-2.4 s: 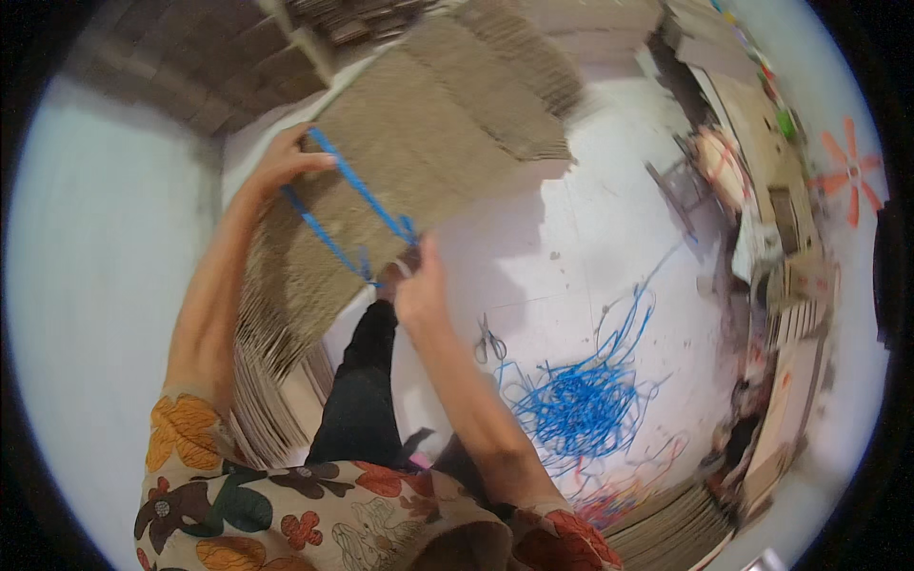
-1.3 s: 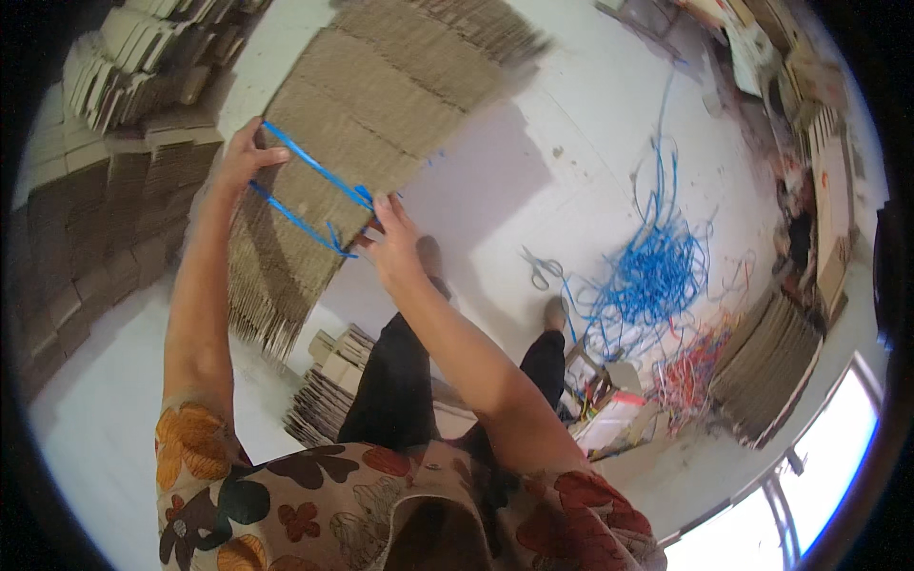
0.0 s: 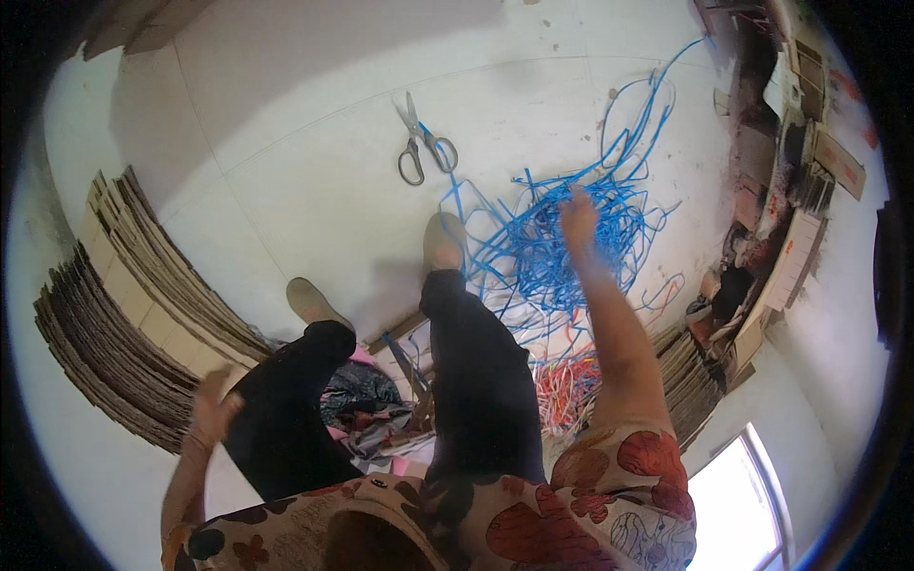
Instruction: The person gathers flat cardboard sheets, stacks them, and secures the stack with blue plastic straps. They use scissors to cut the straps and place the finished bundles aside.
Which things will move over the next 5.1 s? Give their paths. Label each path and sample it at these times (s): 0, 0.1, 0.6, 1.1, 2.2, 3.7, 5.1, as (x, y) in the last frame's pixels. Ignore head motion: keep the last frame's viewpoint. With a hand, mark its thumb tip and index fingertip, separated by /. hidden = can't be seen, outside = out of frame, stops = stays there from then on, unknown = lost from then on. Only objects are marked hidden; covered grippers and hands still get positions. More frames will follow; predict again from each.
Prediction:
blue plastic strap: hidden hidden hidden (683, 253) (518, 276) (522, 504) hidden
left hand: (243, 401)/(234, 373) (220, 344)/(212, 328) (231, 306)/(230, 301) (198, 334)/(193, 319) (318, 413)/(314, 396) (509, 537)/(514, 529) unknown
right hand: (561, 205)/(571, 188) (603, 175)/(618, 161) (631, 122)/(637, 120) (674, 271)/(677, 254) (515, 283)/(522, 270) (510, 495)/(513, 491) (560, 311)/(570, 291)

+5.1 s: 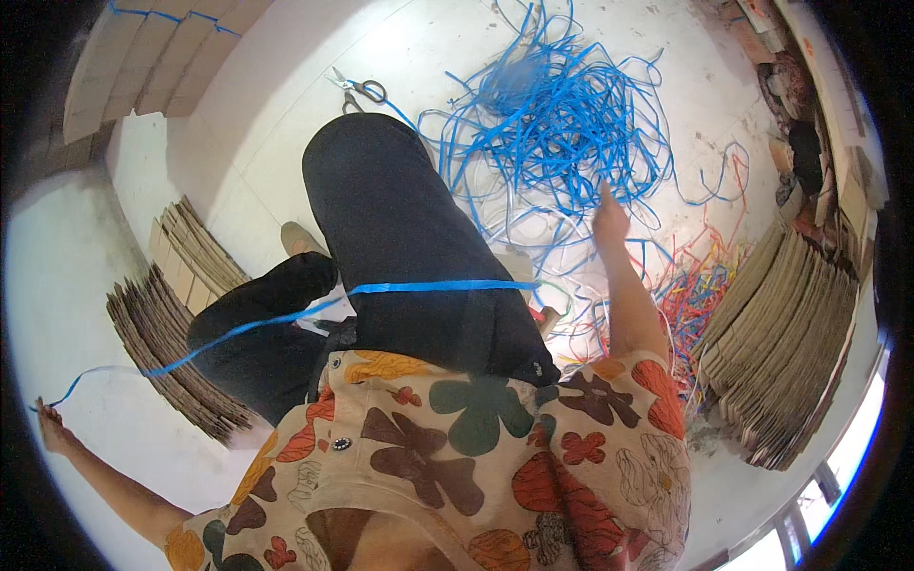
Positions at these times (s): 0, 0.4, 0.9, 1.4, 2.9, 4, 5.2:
blue plastic strap: hidden (327, 294) (347, 277) (438, 285) (178, 276) (209, 359) (239, 224)
blue plastic strap: hidden (537, 191) (693, 130) (412, 252) (136, 196) (182, 289) (233, 200)
right hand: (588, 213)/(588, 186) (524, 215)/(532, 203) (735, 168)/(731, 160) (386, 341)/(384, 331) (226, 296)/(189, 229) (281, 279)/(292, 273) (484, 54)/(494, 50)

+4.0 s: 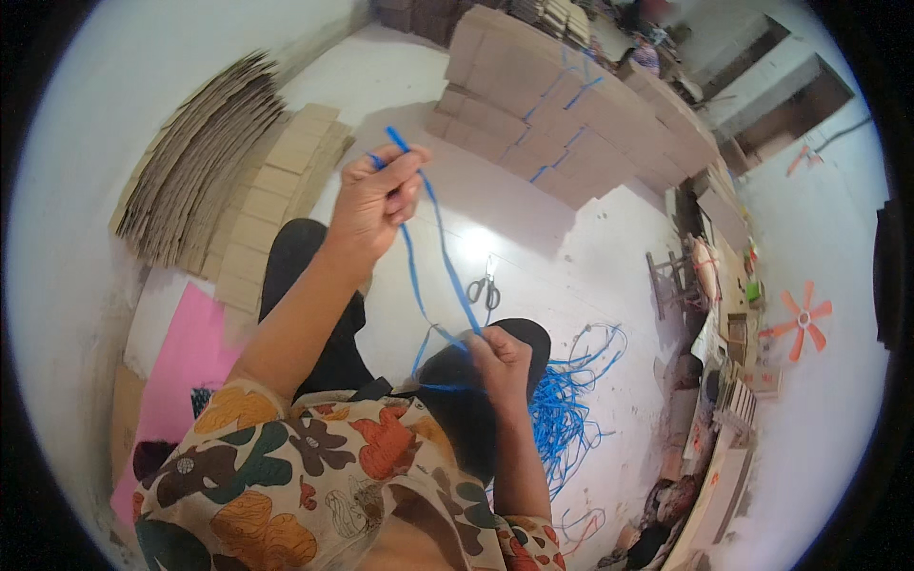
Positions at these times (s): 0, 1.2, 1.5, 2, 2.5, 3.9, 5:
scissors: (487, 284) (487, 284) (489, 282) (536, 340) (534, 333) (534, 333) hidden
blue plastic strap: (420, 303) (417, 259) (357, 270) (408, 292) (427, 287) (414, 267) (414, 267)
blue plastic strap: (446, 257) (430, 238) (365, 256) (414, 268) (435, 262) stops
thick stack of slotted cardboard sheets: (278, 200) (278, 200) (278, 200) (278, 200) (278, 200) (278, 212) (282, 232)
left hand: (412, 153)/(418, 160) (304, 115)/(308, 115) (224, 150)/(225, 157) (339, 186)/(341, 190) (346, 207)/(341, 208) (257, 223)/(248, 213) (242, 221)/(223, 213)
right hand: (473, 340)/(471, 343) (564, 360)/(568, 363) (481, 311)/(485, 300) (528, 348)/(543, 338) (538, 320)/(550, 326) (295, 238)/(307, 229) (288, 221)/(302, 216)

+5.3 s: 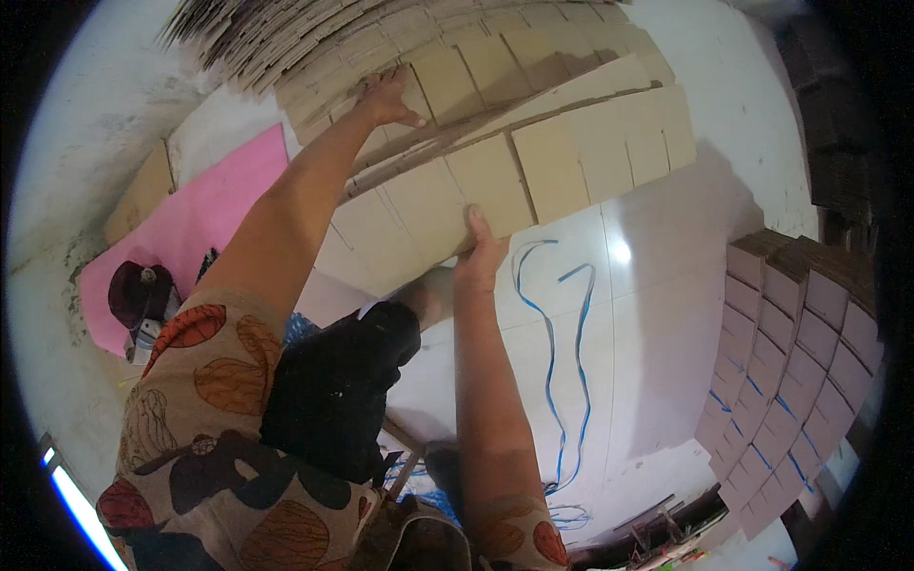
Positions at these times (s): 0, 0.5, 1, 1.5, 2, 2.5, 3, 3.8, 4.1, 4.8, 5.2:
thick stack of slotted cardboard sheets: (457, 197) (456, 206) (443, 257) (458, 203) (461, 206) (460, 222) (465, 203) (474, 175) stops
slotted cardboard sheet: (446, 86) (447, 77) (477, 178) (458, 197) (462, 201) (460, 217) hidden hidden hidden hidden hidden
slotted cardboard sheet: hidden hidden (444, 85) (444, 85) (449, 85) (454, 77) (512, 151) (469, 164) stops
left hand: (414, 122)/(401, 67) (399, 84)/(395, 53) (355, 206)/(355, 162) (392, 101)/(382, 78) (418, 120)/(393, 92) (387, 95)/(382, 75) (309, 228)/(321, 194) (346, 198)/(336, 121) (339, 106)/(323, 30) unknown
right hand: (473, 211)/(497, 198) (473, 218)/(496, 204) (491, 218)/(496, 204) (478, 217)/(510, 207) (479, 225)/(511, 213) (480, 237)/(508, 224) (486, 201)/(496, 186) (489, 229)/(528, 220) (486, 215)/(546, 213) (498, 250)/(530, 236) (507, 281)/(523, 265)

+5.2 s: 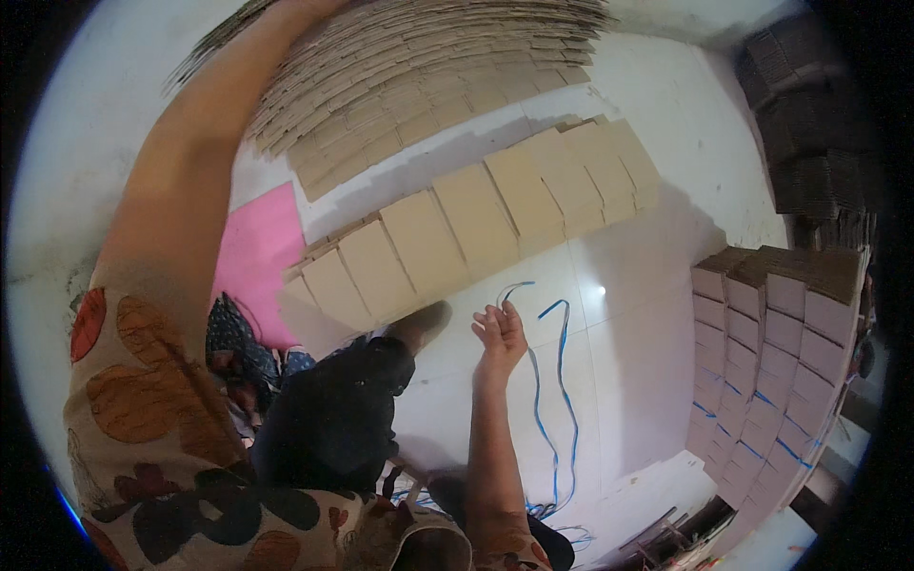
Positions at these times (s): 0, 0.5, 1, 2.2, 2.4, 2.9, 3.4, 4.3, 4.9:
bunch of slotted cardboard sheets: (376, 23) (418, 129) (453, 220) (449, 207) (449, 207) (449, 207) (449, 207) hidden hidden
bunch of slotted cardboard sheets: hidden hidden hidden outside outside (370, 4) (371, 11) (446, 186) (476, 205)
left hand: outside (324, 236)/(314, 170) (415, 323)/(433, 260) (334, 42)/outside (347, 42)/outside (370, 10)/outside (356, 8)/outside (379, 234)/(450, 192) (414, 222)/(440, 132)
right hand: (492, 317)/(504, 303) (406, 164)/(424, 123) (470, 245)/(464, 251) (416, 221)/(454, 180) (422, 224)/(460, 182) (410, 225)/(448, 183) (418, 226)/(458, 184) (425, 232)/(448, 202) (444, 250)/(461, 248)

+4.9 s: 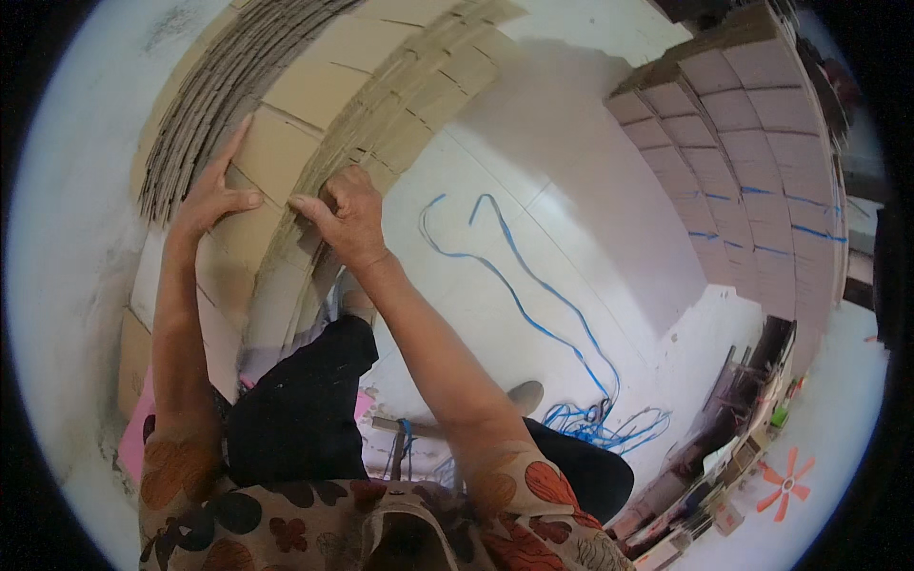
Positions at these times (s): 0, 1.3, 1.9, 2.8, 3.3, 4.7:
thick stack of slotted cardboard sheets: (336, 178) (286, 186) (280, 185) (293, 171) (314, 170) (537, 299)
left hand: (258, 198)/(251, 117) (184, 159)/(191, 141) (225, 159)/(222, 107) (223, 146)/(219, 103) (245, 178)/(227, 93) (510, 298)/(495, 248)
right hand: (309, 207)/(325, 197) (323, 203)/(325, 209) (342, 213)/(344, 210) (362, 184)/(355, 181) (436, 177)/(436, 161) (571, 337)/(580, 332)

